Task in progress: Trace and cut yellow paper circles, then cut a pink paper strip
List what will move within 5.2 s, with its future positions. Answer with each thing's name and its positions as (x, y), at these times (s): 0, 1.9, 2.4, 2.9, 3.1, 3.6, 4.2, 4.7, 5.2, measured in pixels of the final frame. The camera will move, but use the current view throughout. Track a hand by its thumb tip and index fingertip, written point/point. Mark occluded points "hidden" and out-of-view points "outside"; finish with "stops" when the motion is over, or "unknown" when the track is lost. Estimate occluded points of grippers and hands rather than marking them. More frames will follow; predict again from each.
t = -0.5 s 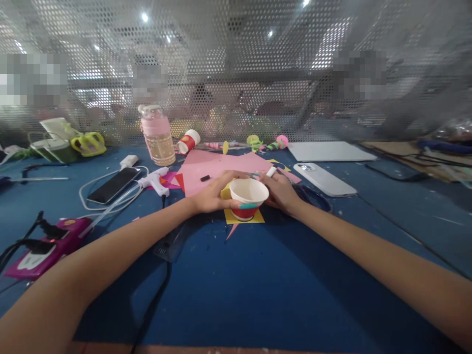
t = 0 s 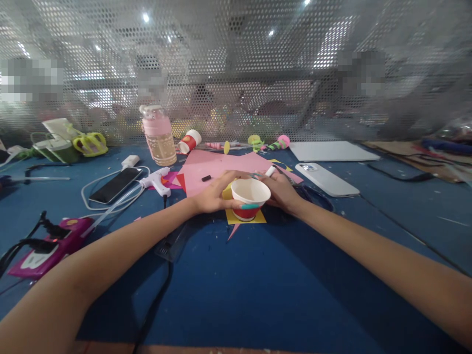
white marker pen: (269, 173) hidden hidden hidden (282, 183) (288, 202) (284, 212) (276, 222) (271, 226)

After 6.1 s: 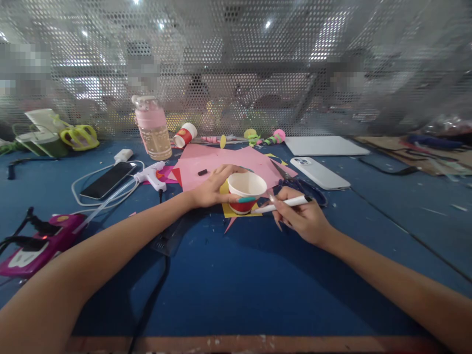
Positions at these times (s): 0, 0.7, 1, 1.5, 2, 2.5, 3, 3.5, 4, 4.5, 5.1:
white marker pen: (280, 205) (301, 229) (240, 244) (218, 232) (220, 232) (231, 239) (246, 247) (218, 232) (214, 227) (227, 238) (273, 243)
right hand: (272, 201)/(280, 216) (277, 220)/(270, 227) (228, 238)/(230, 236) (214, 220)/(220, 227) (217, 221)/(219, 224) (224, 235)/(229, 241) (235, 241)/(241, 246) (216, 220)/(219, 225) (216, 217)/(216, 219) (221, 231)/(225, 237) (260, 229)/(267, 247)

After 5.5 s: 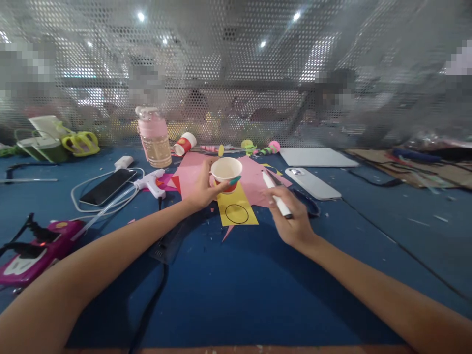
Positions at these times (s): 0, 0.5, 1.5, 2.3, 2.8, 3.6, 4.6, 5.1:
red and white paper cup: (226, 175) (216, 168) (234, 191) (235, 190) (237, 192) (237, 193) (238, 195) (238, 199)
white marker pen: (276, 195) (249, 201) (267, 199) (264, 193) (265, 194) (314, 180) (284, 205) (268, 212)
yellow paper sheet: (235, 206) (230, 200) (242, 213) (240, 208) (245, 208) stops
left hand: (231, 181)/(220, 161) (220, 171)/(207, 158) (237, 197)/(235, 174) (238, 197)/(236, 174) (238, 202)/(243, 178) (239, 204)/(243, 176) (245, 200)/(250, 178) (242, 196)/(252, 190)
right hand: (269, 199)/(264, 199) (223, 217)/(238, 196) (259, 231)/(244, 189) (249, 218)/(247, 195) (248, 218)/(249, 197) (309, 166)/(291, 183) (270, 202)/(262, 212) (255, 210)/(251, 220)

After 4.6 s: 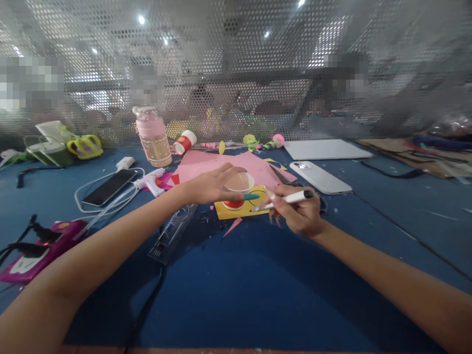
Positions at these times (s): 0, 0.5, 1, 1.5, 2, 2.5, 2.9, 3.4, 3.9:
white marker pen: (284, 201) (267, 209) (258, 213) (260, 212) (267, 201) (268, 197) (266, 190) (265, 178) (263, 172)
left hand: (244, 197)/(250, 173) (241, 192)/(252, 186) (245, 194)/(256, 185) (246, 192)/(257, 182) (245, 192)/(256, 180) (245, 193)/(255, 182) (248, 192)/(255, 177) (248, 192)/(252, 172) (248, 193)/(253, 173)
right hand: (269, 198)/(261, 209) (253, 207)/(250, 217) (243, 213)/(241, 217) (247, 209)/(257, 225) (251, 201)/(261, 212) (256, 197)/(262, 204) (256, 183)/(261, 195) (247, 176)/(256, 188) (250, 175)/(255, 180)

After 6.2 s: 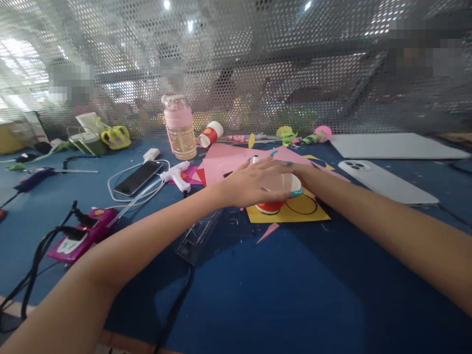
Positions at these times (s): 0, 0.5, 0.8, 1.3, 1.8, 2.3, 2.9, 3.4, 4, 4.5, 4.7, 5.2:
white marker pen: hidden hidden hidden (314, 172) (322, 194) (315, 204) (267, 242) (235, 224) (235, 222) (262, 239) (277, 244) (310, 240)

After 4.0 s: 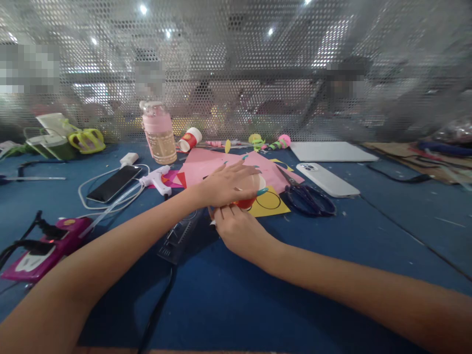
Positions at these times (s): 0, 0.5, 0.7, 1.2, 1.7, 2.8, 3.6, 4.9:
red and white paper cup: (249, 195) (247, 196) (247, 196) (246, 196) (246, 195) (224, 163) (214, 162) (214, 162)
white marker pen: (214, 222) (237, 235) (249, 238) (274, 232) (293, 199) (292, 184) (296, 183) (287, 189)
left hand: (257, 195)/(261, 174) (258, 195)/(261, 174) (257, 195)/(261, 174) (256, 195)/(261, 174) (257, 193)/(261, 173) (223, 174)/(218, 142) (196, 170)/(199, 167) (251, 190)/(260, 182)
right hand: (220, 216)/(215, 210) (233, 233)/(232, 230) (246, 235)/(238, 227) (268, 228)/(251, 224) (291, 193)/(278, 205) (287, 179)/(279, 181) (291, 178)/(283, 182) (275, 194)/(283, 198)

